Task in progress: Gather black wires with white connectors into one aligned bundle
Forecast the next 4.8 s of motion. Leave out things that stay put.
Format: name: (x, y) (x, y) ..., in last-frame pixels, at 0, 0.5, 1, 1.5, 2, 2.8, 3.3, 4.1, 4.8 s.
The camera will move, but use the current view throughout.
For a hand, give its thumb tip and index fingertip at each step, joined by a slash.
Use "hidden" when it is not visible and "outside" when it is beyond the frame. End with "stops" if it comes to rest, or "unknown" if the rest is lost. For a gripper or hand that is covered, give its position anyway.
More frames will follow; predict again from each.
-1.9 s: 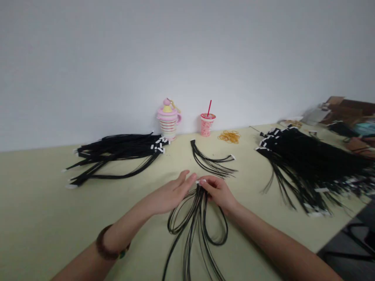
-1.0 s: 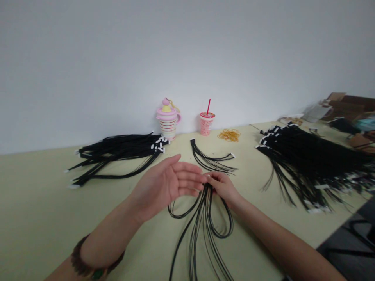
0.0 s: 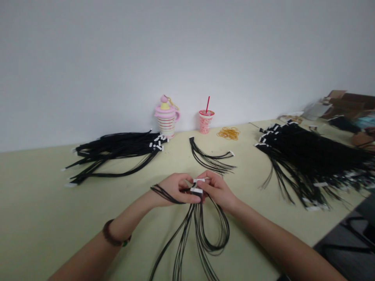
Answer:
black wire harness with white connectors: (196, 205) (192, 197) (185, 198) (188, 192) (191, 190) (190, 189) (191, 192) (190, 193) (186, 196)
left hand: (200, 201)/(195, 190) (195, 179)/(194, 187) (191, 179)/(196, 181) (190, 174)/(192, 176) (190, 174)/(195, 174) (191, 172)/(193, 177) (192, 173)/(196, 177) (191, 175)/(196, 176) (192, 174)/(194, 183)
right hand: (198, 182)/(198, 182) (200, 182)/(200, 176) (209, 175)/(215, 169) (193, 201)/(191, 202) (194, 191)/(193, 199) (203, 199)/(202, 202) (195, 189)/(199, 201) (263, 141)/(259, 140) (206, 185)/(206, 190)

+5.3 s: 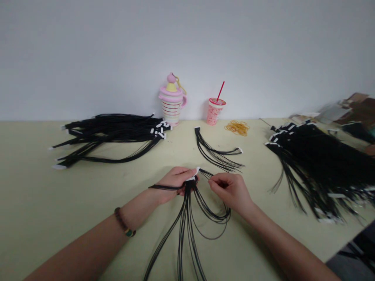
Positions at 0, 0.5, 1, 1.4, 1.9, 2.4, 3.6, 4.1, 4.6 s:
left hand: (199, 170)/(199, 180) (199, 170)/(199, 180) (202, 174)/(200, 186) (204, 179)/(200, 190) (196, 167)/(197, 174) (193, 163)/(195, 171) (191, 163)/(195, 169) (189, 162)/(191, 168) (193, 164)/(194, 170)
right hand: (213, 183)/(211, 188) (212, 185)/(210, 190) (211, 185)/(209, 190) (208, 185)/(209, 191) (224, 168)/(225, 165) (226, 169)/(223, 160) (193, 186)/(195, 196) (227, 179)/(223, 180) (271, 144)/(267, 141)

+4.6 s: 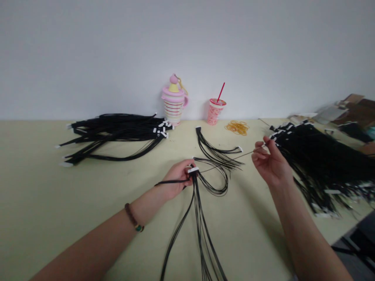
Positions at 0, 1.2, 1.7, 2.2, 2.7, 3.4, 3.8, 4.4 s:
black wire harness with white connectors: (195, 185) (193, 190) (193, 190) (193, 190) (192, 190) (195, 196) (192, 186) (193, 185)
left hand: (195, 162)/(196, 167) (198, 164)/(199, 170) (198, 164)/(200, 170) (198, 164)/(200, 170) (197, 164)/(199, 171) (206, 173)/(205, 182) (195, 160)/(196, 167) (195, 161)/(198, 167)
right hand: (269, 141)/(265, 139) (213, 177)/(217, 186) (214, 177)/(215, 186) (212, 179)/(214, 187) (214, 176)/(211, 184) (210, 177)/(209, 184) (220, 167)/(221, 156) (200, 190)/(205, 200)

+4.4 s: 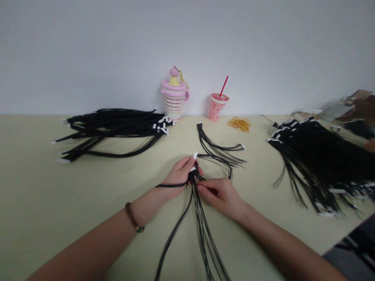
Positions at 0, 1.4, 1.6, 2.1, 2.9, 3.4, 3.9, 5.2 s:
black wire harness with white connectors: (194, 183) (195, 181) (195, 182) (193, 186) (190, 191) (190, 193) (191, 194) (190, 186)
left hand: (196, 158)/(199, 164) (193, 172)/(197, 165) (192, 172)/(198, 166) (197, 166)/(200, 169) (198, 166)/(199, 173) (203, 167)/(200, 178) (204, 168)/(200, 178) (197, 158)/(197, 166)
right hand: (201, 188)/(207, 199) (252, 153)/(245, 152) (283, 137)/(271, 138) (212, 173)/(215, 183) (206, 178)/(210, 188) (208, 177)/(210, 185) (207, 178)/(210, 186) (205, 192)/(199, 200)

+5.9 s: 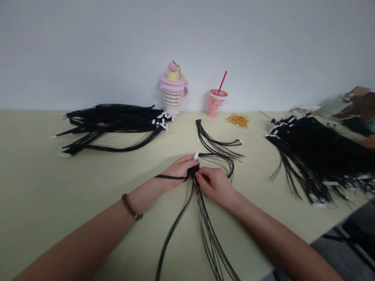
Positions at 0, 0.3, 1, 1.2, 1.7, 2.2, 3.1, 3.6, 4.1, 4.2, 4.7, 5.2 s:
right hand: (198, 176)/(198, 182) (212, 176)/(206, 171) (263, 136)/(260, 135) (218, 162)/(218, 167) (210, 167)/(211, 174) (210, 167)/(211, 173) (210, 166)/(206, 172) (208, 168)/(208, 173) (206, 169)/(206, 175) (206, 168)/(207, 174) (208, 168)/(210, 176) (226, 155)/(225, 152)

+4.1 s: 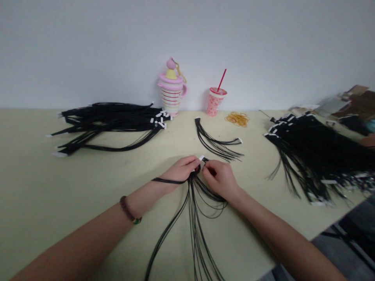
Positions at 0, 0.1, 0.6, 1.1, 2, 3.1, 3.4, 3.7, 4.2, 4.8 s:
right hand: (204, 168)/(205, 174) (205, 167)/(206, 174) (207, 167)/(209, 175) (225, 154)/(224, 151) (193, 179)/(196, 188) (246, 152)/(240, 141) (244, 151)/(241, 146) (258, 134)/(256, 133) (205, 168)/(206, 174) (205, 168)/(207, 175)

